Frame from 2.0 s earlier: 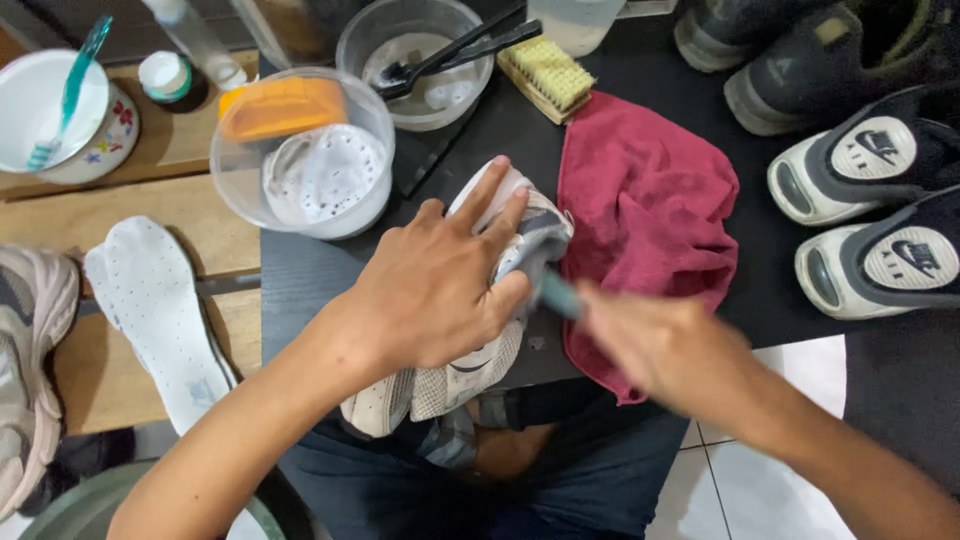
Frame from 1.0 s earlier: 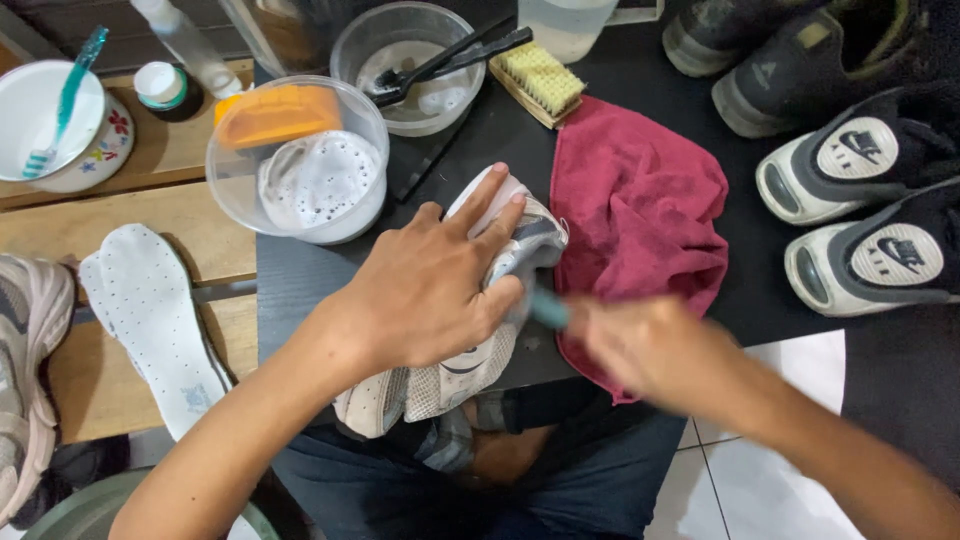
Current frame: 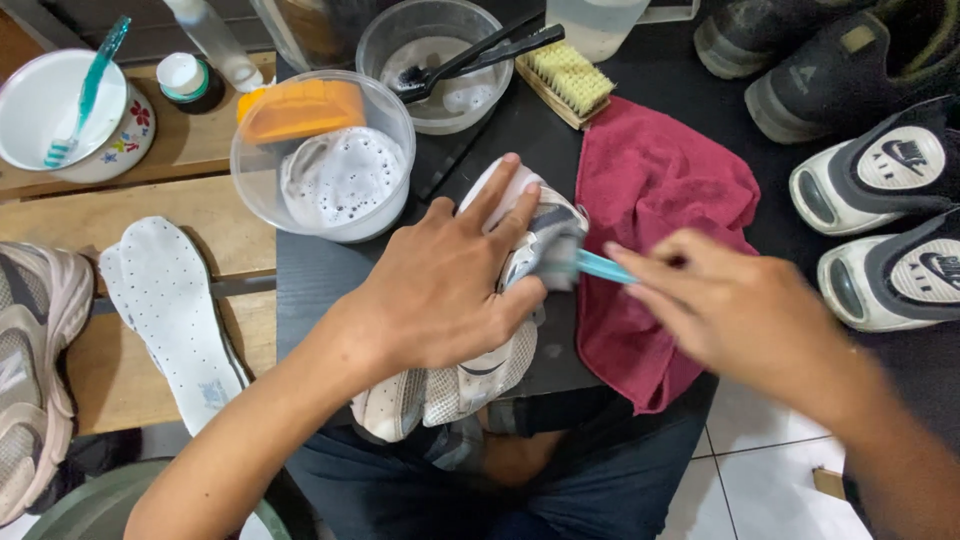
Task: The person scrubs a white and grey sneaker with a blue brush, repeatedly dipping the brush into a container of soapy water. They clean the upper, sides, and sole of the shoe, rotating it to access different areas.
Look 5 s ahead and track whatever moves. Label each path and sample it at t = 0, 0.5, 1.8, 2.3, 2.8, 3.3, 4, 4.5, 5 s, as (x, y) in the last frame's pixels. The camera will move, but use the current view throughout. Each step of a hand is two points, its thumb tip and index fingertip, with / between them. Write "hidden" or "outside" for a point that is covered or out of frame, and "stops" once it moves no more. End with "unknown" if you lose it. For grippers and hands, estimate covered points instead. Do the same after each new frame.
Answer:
white and grey sneaker: (487, 337) (522, 298) (540, 303) (545, 306) (540, 307) (487, 421) (560, 440) (541, 385) (515, 347)
blue brush with white bristles: (607, 270) (555, 354) (619, 355) (625, 351) (695, 322) (649, 372) (590, 285) (534, 268) (468, 137)
left hand: (539, 274)/(536, 186) (558, 298)/(552, 207) (487, 418)/(562, 247) (544, 432)/(577, 258) (570, 496)/(444, 229) (481, 517)/(468, 325) (500, 509)/(410, 374) (502, 453)/(420, 349) (471, 419)/(394, 309)
right hand: (641, 305)/(606, 257) (597, 361)/(565, 323) (650, 374)/(596, 356) (612, 367)/(588, 348) (696, 317)/(710, 298) (665, 378)/(656, 301) (569, 372)/(612, 225) (504, 348)/(549, 230) (472, 144)/(495, 111)

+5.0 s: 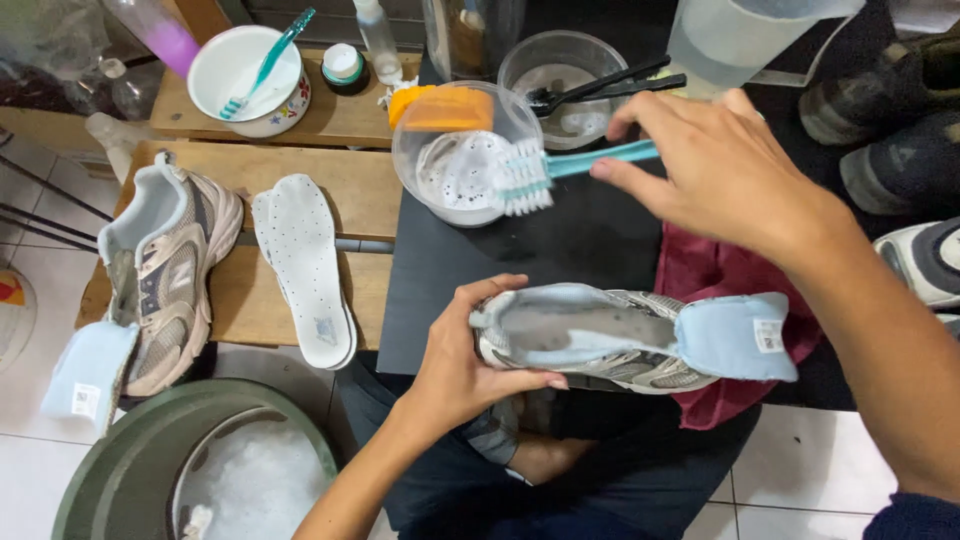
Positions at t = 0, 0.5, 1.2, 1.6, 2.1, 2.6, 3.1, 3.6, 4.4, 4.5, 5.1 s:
white and grey sneaker: (607, 339) (596, 337) (549, 296) (554, 305) (558, 286) (591, 279) (632, 249) (675, 283) (682, 269) (686, 274) (670, 253)
blue brush with white bristles: (593, 160) (503, 155) (527, 121) (501, 139) (545, 153) (653, 254) (694, 402) (665, 419) (636, 415) stops
left hand: (558, 393)/(511, 289) (537, 386)/(535, 301) (537, 372)/(497, 287) (530, 371)/(505, 275) (570, 351)/(514, 256) (563, 352)/(537, 253) (601, 331)/(583, 264) (625, 325)/(641, 293) (643, 293)/(678, 280) (647, 293)/(682, 284) (630, 276)/(661, 260)
right hand: (598, 167)/(619, 142) (507, 140)/(552, 143) (573, 132)/(545, 118) (551, 155)/(526, 139) (581, 191)/(531, 150) (700, 297)/(648, 245) (731, 489)/(702, 391) (674, 476)/(646, 411) (633, 439)/(637, 370) (634, 450)/(641, 378) (620, 453)/(628, 388)

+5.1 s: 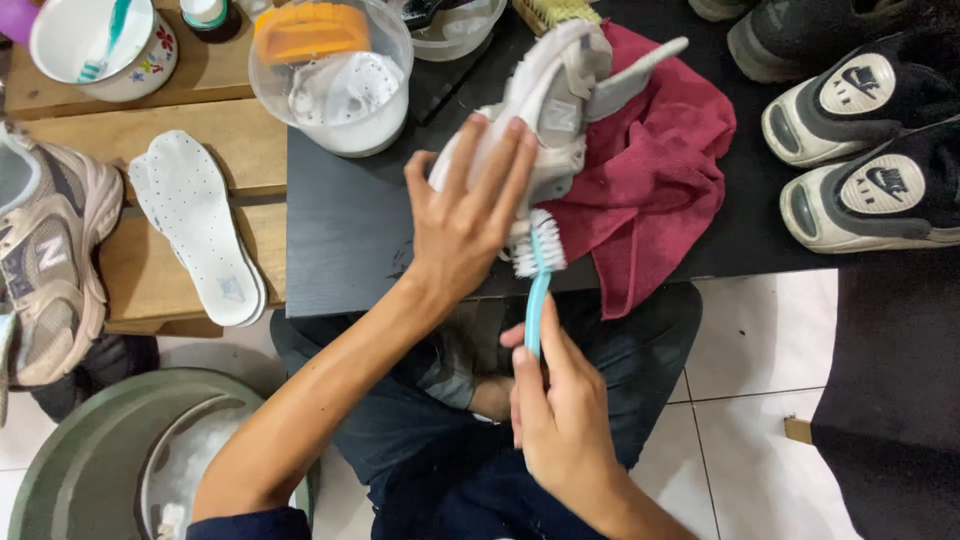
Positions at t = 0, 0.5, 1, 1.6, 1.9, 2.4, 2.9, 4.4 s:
white and grey sneaker: (543, 127) (534, 119) (522, 109) (523, 125) (526, 128) (522, 117) (529, 118) (528, 105)
blue brush with white bristles: (535, 307) (532, 307) (525, 289) (525, 300) (528, 297) (518, 259) (526, 271) (534, 254)
left hand: (511, 161)/(534, 135) (494, 171)/(512, 132) (476, 164)/(500, 124) (476, 161)/(500, 119) (470, 161)/(497, 121) (482, 163)/(502, 123) (491, 158)/(509, 121) (487, 192)/(493, 123)
right hand: (528, 340)/(532, 279) (522, 336)/(535, 272) (513, 328)/(535, 263) (505, 338)/(531, 279) (511, 332)/(532, 271) (515, 292)/(526, 238) (509, 313)/(531, 255) (522, 314)/(540, 261)

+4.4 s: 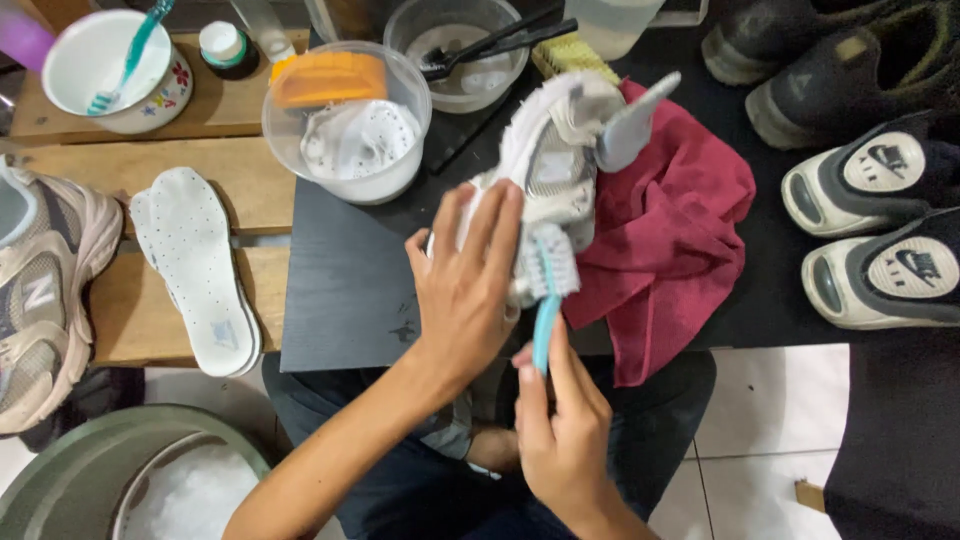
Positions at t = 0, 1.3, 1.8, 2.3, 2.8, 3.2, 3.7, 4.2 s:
white and grey sneaker: (547, 172) (531, 167) (543, 176) (556, 179) (571, 200) (568, 192) (576, 205) (576, 192)
blue brush with white bristles: (546, 322) (626, 303) (575, 332) (577, 350) (581, 335) (599, 325) (603, 319) (628, 317)
left hand: (499, 255)/(511, 189) (501, 286)/(483, 168) (489, 281)/(495, 178) (498, 242)/(521, 195) (514, 248)/(538, 209) (506, 246)/(531, 201) (518, 252)/(541, 211) (518, 240)/(540, 208)
right hand: (531, 387)/(552, 330) (600, 343)/(627, 291) (578, 374)/(577, 318) (577, 396)/(577, 324) (586, 370)/(575, 307) (636, 363)/(592, 323) (661, 373)/(595, 316) (683, 364)/(634, 318)

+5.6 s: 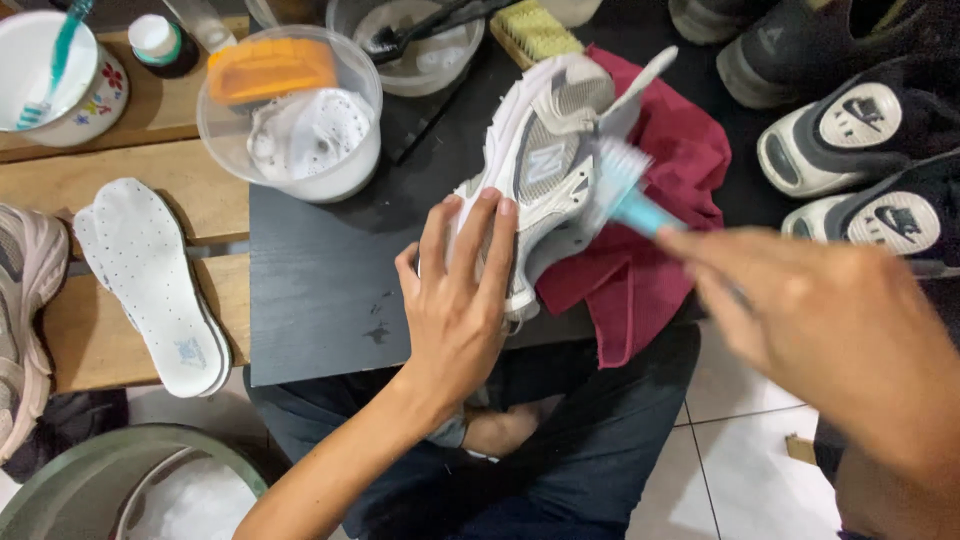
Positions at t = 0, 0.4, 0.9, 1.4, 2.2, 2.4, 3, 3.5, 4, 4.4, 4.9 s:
white and grey sneaker: (543, 180) (530, 202) (542, 226) (522, 233) (517, 259) (539, 245) (560, 236) (564, 234) (555, 237) (555, 245) (542, 232)
blue brush with white bristles: (660, 225) (683, 288) (568, 296) (641, 194) (608, 184) (625, 183) (673, 252) (685, 219) (683, 158) (662, 166) (614, 189)
left hand: (481, 257)/(507, 213) (497, 300)/(473, 200) (532, 329)/(478, 237) (527, 312)/(469, 235) (496, 253)/(509, 216) (515, 269)/(514, 231) (515, 299)/(551, 280) (522, 289)/(549, 269) (529, 297)/(535, 273) (519, 287)/(527, 263) (515, 257)/(509, 246)
right hand: (690, 298)/(670, 275) (707, 334)/(706, 268) (594, 312)/(571, 267) (610, 224)/(623, 198) (590, 167)/(625, 198) (595, 200)/(632, 198) (634, 299)/(679, 236) (619, 279)/(683, 221) (634, 198)/(695, 178) (601, 213)/(660, 183) (547, 237)/(630, 186)

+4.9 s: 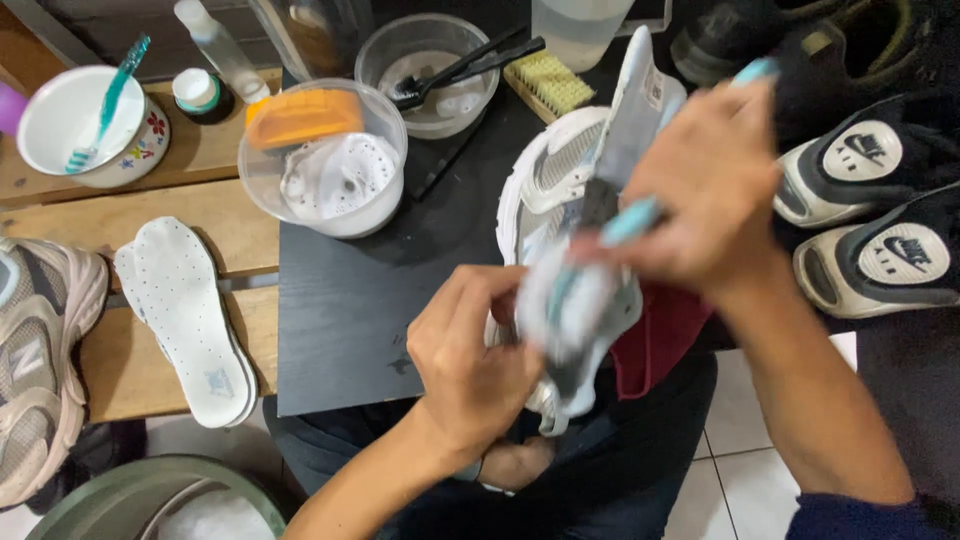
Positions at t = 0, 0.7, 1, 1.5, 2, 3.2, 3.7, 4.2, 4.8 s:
white and grey sneaker: (562, 262) (559, 276) (558, 269) (558, 259) (523, 255) (521, 249) (520, 251) (517, 253) (513, 256)
blue brush with white bristles: (630, 222) (627, 151) (645, 128) (632, 135) (663, 166) (631, 231) (650, 185) (634, 222) (629, 194)
left hand: (537, 286)/(532, 276) (514, 274)/(510, 276) (512, 273)/(512, 269) (517, 267)/(513, 275) (523, 283)/(483, 241) (520, 307)/(557, 294) (506, 307)/(561, 291) (503, 311)/(555, 294) (525, 317)/(545, 289)
right hand: (568, 267)/(645, 218) (556, 198)/(623, 166) (569, 161)/(638, 140) (567, 167)/(626, 151) (598, 168)/(663, 178) (577, 258)/(632, 231) (593, 205)/(645, 192) (573, 246)/(633, 227) (571, 209)/(629, 209)

